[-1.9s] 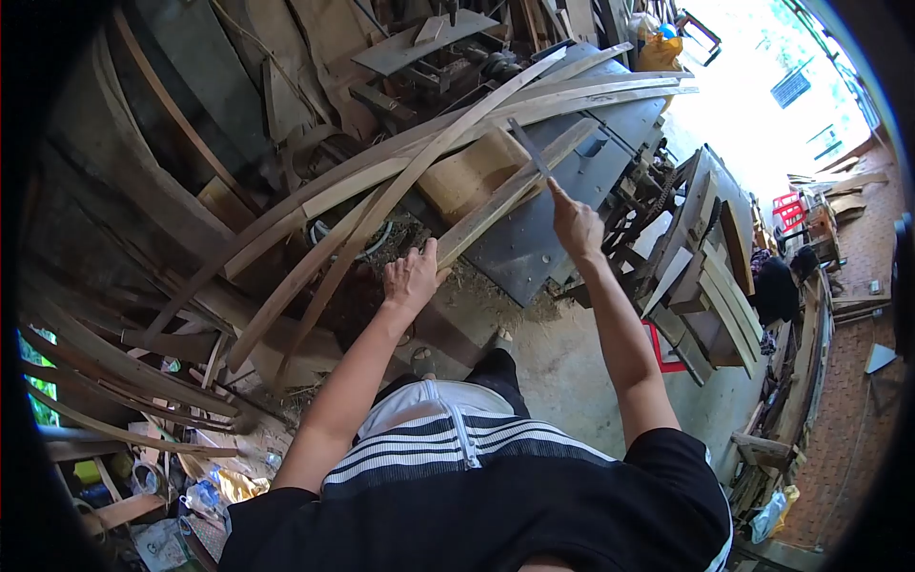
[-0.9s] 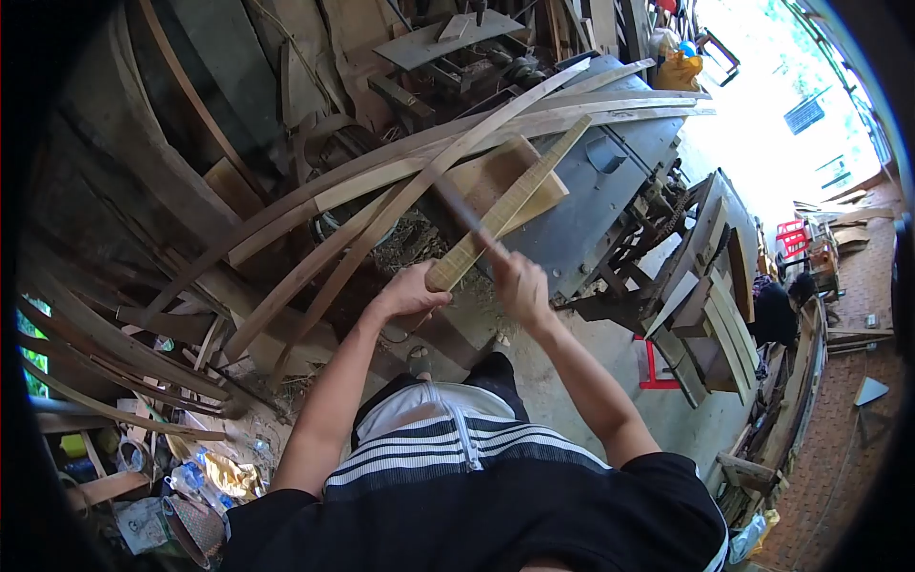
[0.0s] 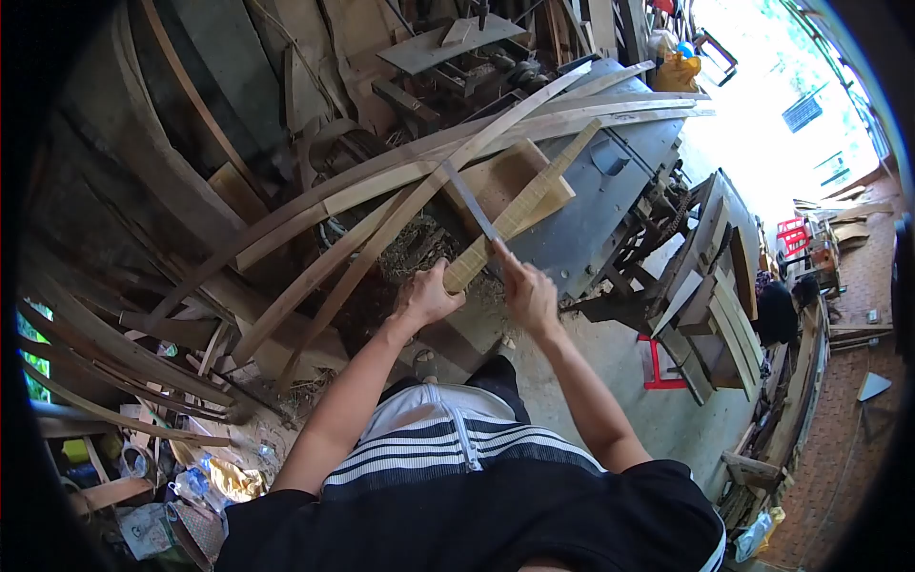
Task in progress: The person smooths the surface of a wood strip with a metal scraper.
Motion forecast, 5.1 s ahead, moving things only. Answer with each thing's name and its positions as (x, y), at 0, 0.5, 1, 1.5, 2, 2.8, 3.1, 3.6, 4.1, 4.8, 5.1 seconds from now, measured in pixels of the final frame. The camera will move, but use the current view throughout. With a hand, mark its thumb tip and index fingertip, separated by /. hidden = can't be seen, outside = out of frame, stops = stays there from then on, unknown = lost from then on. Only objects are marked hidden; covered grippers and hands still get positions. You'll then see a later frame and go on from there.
long flat metal scraper: (475, 209) (507, 187) (536, 154) (528, 156) (503, 202) (509, 211) (488, 227) (503, 210) (544, 158) (484, 194) (523, 168)
left hand: (461, 294)/(443, 267) (463, 297)/(445, 271) (464, 294)/(446, 266) (465, 296)/(445, 268) (464, 299)/(447, 270) (461, 293)/(453, 267) (462, 292)/(451, 265) (463, 293)/(449, 266) (457, 291)/(444, 261) (467, 269)/(456, 246) (467, 269)/(456, 245)
right hand: (513, 269)/(499, 240) (528, 239)/(522, 216) (549, 208)/(545, 185) (542, 209)/(538, 188) (527, 242)/(518, 217) (553, 241)/(532, 221) (533, 263)/(512, 241) (533, 247)/(521, 218) (561, 207)/(555, 183) (524, 254)/(513, 219) (539, 223)/(536, 195)

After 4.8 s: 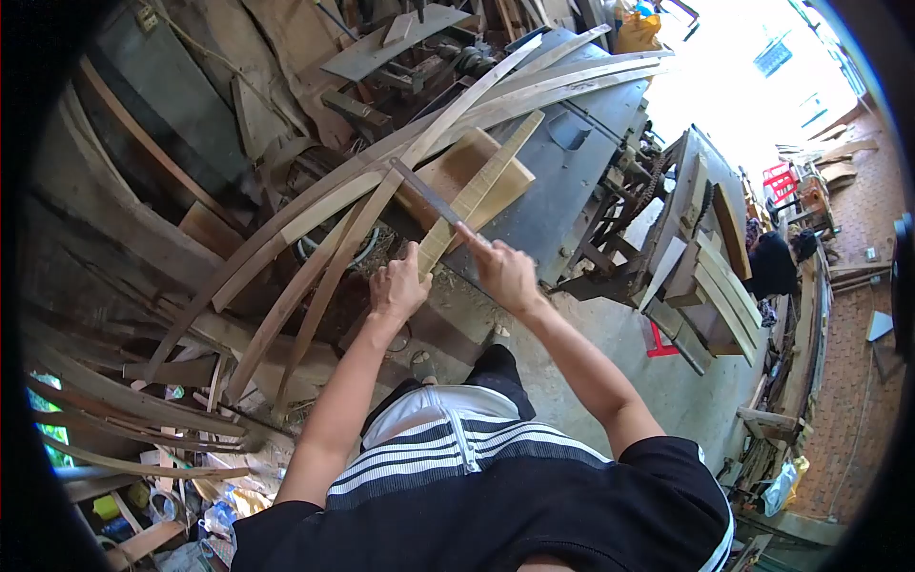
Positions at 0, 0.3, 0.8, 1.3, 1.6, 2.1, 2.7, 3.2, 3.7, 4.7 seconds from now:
long flat metal scraper: (430, 197) (470, 161) (432, 194) (482, 166) (440, 189) (487, 148) (439, 195) (452, 178) (498, 123) (512, 107)
right hand: (483, 252)/(464, 219) (496, 215)/(488, 187) (479, 246)/(464, 220) (513, 205)/(498, 178) (496, 222)/(475, 203) (529, 190)/(512, 168) (507, 214)/(484, 188) (497, 208)/(487, 194) (535, 162)/(520, 136) (535, 138)/(523, 120)

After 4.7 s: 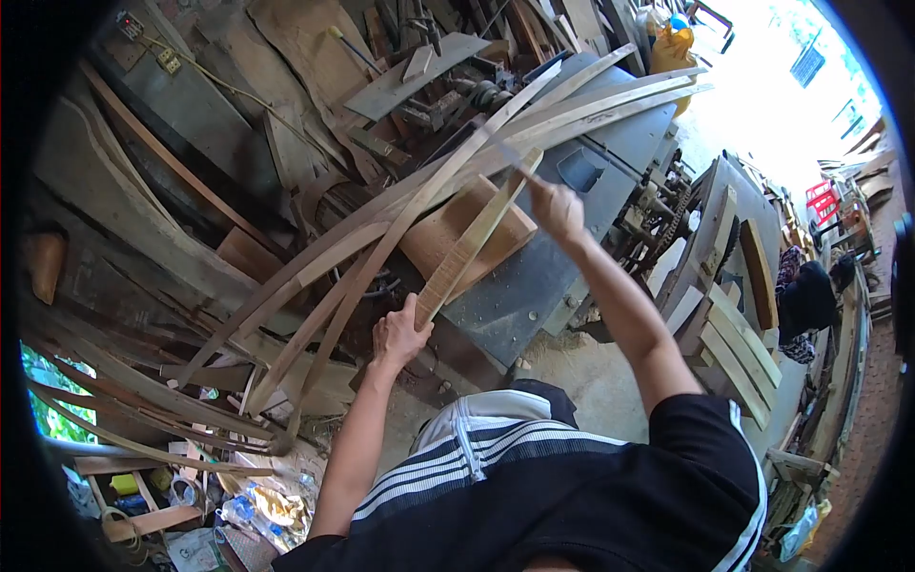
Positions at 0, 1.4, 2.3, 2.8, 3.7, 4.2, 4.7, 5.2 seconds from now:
curved light wood strip: (460, 256) (462, 257) (469, 250) (464, 241) (476, 244) (475, 244) (471, 244) (459, 255)
long flat metal scraper: (509, 154) (517, 133) (510, 130) (471, 165) (498, 196) (493, 207) (475, 191) (539, 165)
left hand: (431, 323)/(414, 301) (435, 325)/(416, 305) (444, 319)/(425, 299) (432, 302)/(421, 282) (434, 309)/(428, 280) (439, 308)/(431, 283) (436, 312)/(428, 290) (425, 324)/(417, 300)
right hand: (534, 188)/(521, 168) (547, 172)/(536, 155) (530, 163)/(523, 148) (508, 208)/(495, 183) (524, 228)/(511, 198) (534, 233)/(514, 212) (536, 221)/(512, 199) (560, 202)/(553, 184)

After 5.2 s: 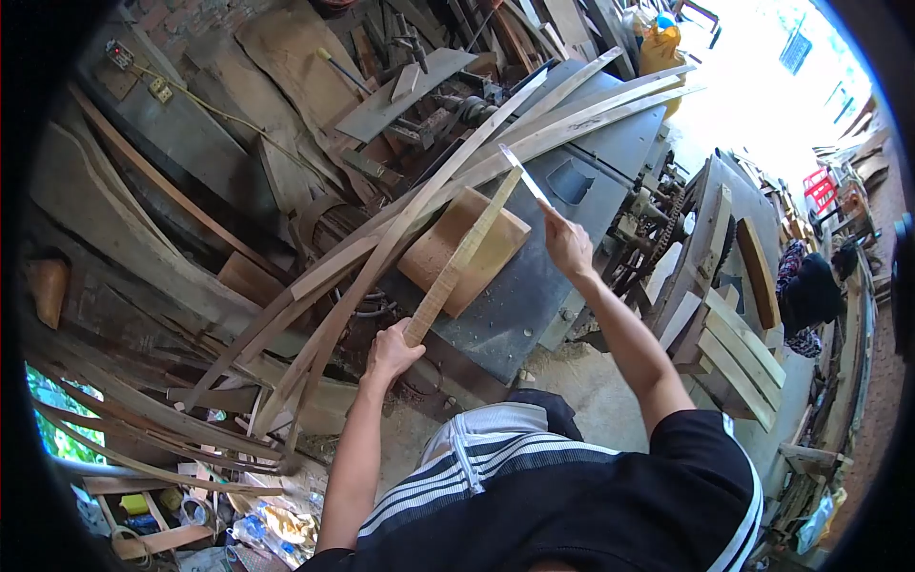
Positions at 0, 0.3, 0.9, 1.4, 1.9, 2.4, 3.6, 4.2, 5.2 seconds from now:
long flat metal scraper: (526, 180) (482, 217) (487, 145) (497, 143) (466, 205) (439, 230) (459, 158) (434, 205) (476, 139)
left hand: (420, 345)/(412, 322) (429, 354)/(428, 346) (425, 349)/(423, 353) (425, 349)/(422, 354) (425, 348)/(421, 354) (426, 351)/(423, 355) stops
right hand: (549, 217)/(541, 199) (517, 252)/(499, 220) (519, 188)/(507, 164) (520, 188)/(513, 165) (490, 239)/(473, 211) (481, 267)/(460, 239) (489, 209)/(479, 183) (485, 249)/(467, 225) (507, 181)/(497, 160)

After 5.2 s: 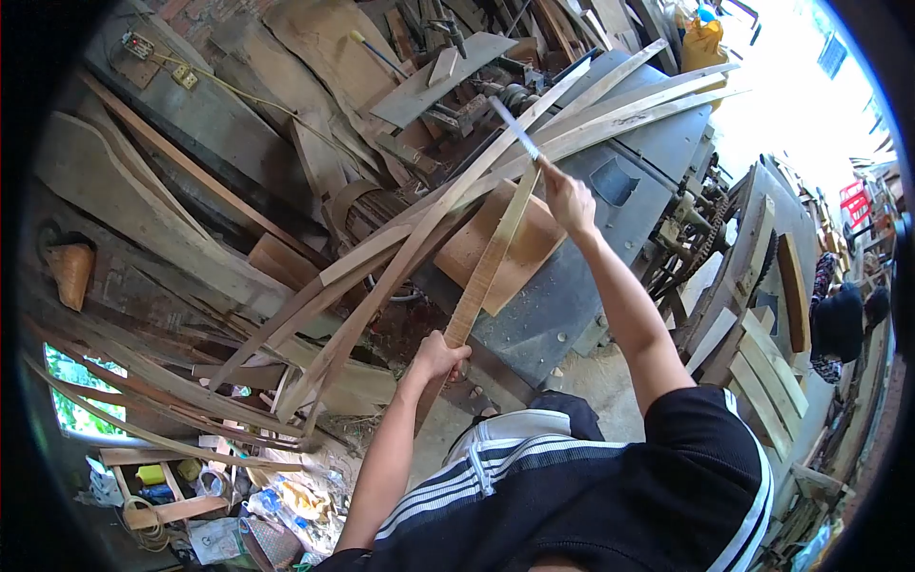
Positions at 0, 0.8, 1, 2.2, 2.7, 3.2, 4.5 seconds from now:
long flat metal scraper: (519, 133) (501, 160) (507, 141) (497, 182) (482, 208) (481, 196) (555, 109)
left hand: (466, 351)/(459, 360) (468, 351)/(459, 361) (470, 352)/(462, 357) (471, 342)/(470, 298) (469, 343)/(470, 297) (471, 343)/(470, 297) (469, 334)/(471, 288)
right hand: (550, 180)/(540, 156) (532, 212)/(519, 187) (536, 184)/(529, 165) (527, 224)/(516, 198) (525, 238)/(509, 215) (525, 226)/(511, 202) (575, 159)/(574, 141)

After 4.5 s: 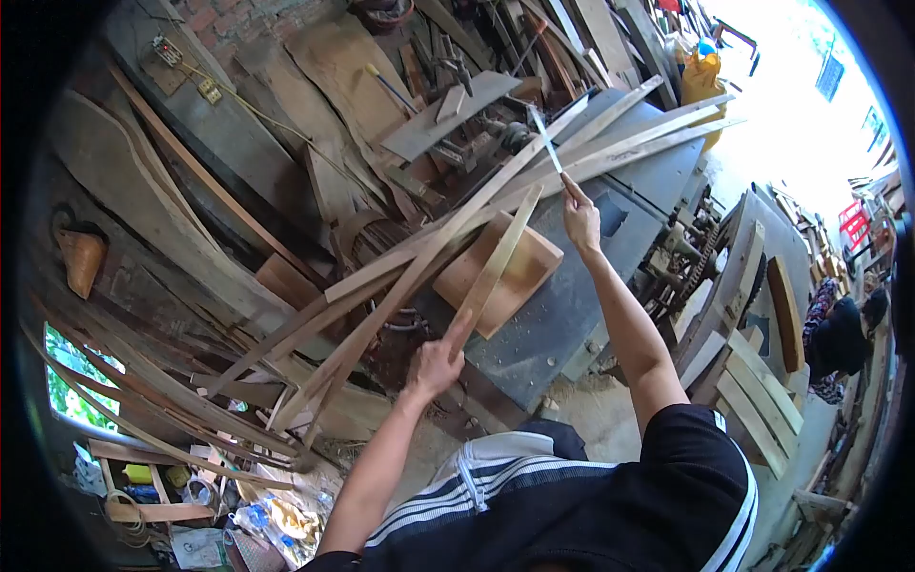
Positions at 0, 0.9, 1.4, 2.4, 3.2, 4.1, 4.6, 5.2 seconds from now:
curved light wood strip: (485, 286) (502, 253) (500, 257) stops
long flat metal scraper: (548, 144) (480, 231) (497, 213) (517, 170) (498, 195) (505, 208) (502, 218) (498, 243)
left hand: (461, 354)/(464, 310) (477, 324)/(476, 271) (475, 323)/(482, 277) (477, 323)/(485, 279) (479, 321)/(486, 278) (463, 323)/(449, 289) stops
right hand: (565, 191)/(565, 175) (521, 272)/(507, 250) (527, 253)/(516, 228) (538, 214)/(532, 194) (525, 229)/(515, 206) (520, 248)/(517, 226) (527, 261)/(515, 234) (526, 271)/(508, 241)

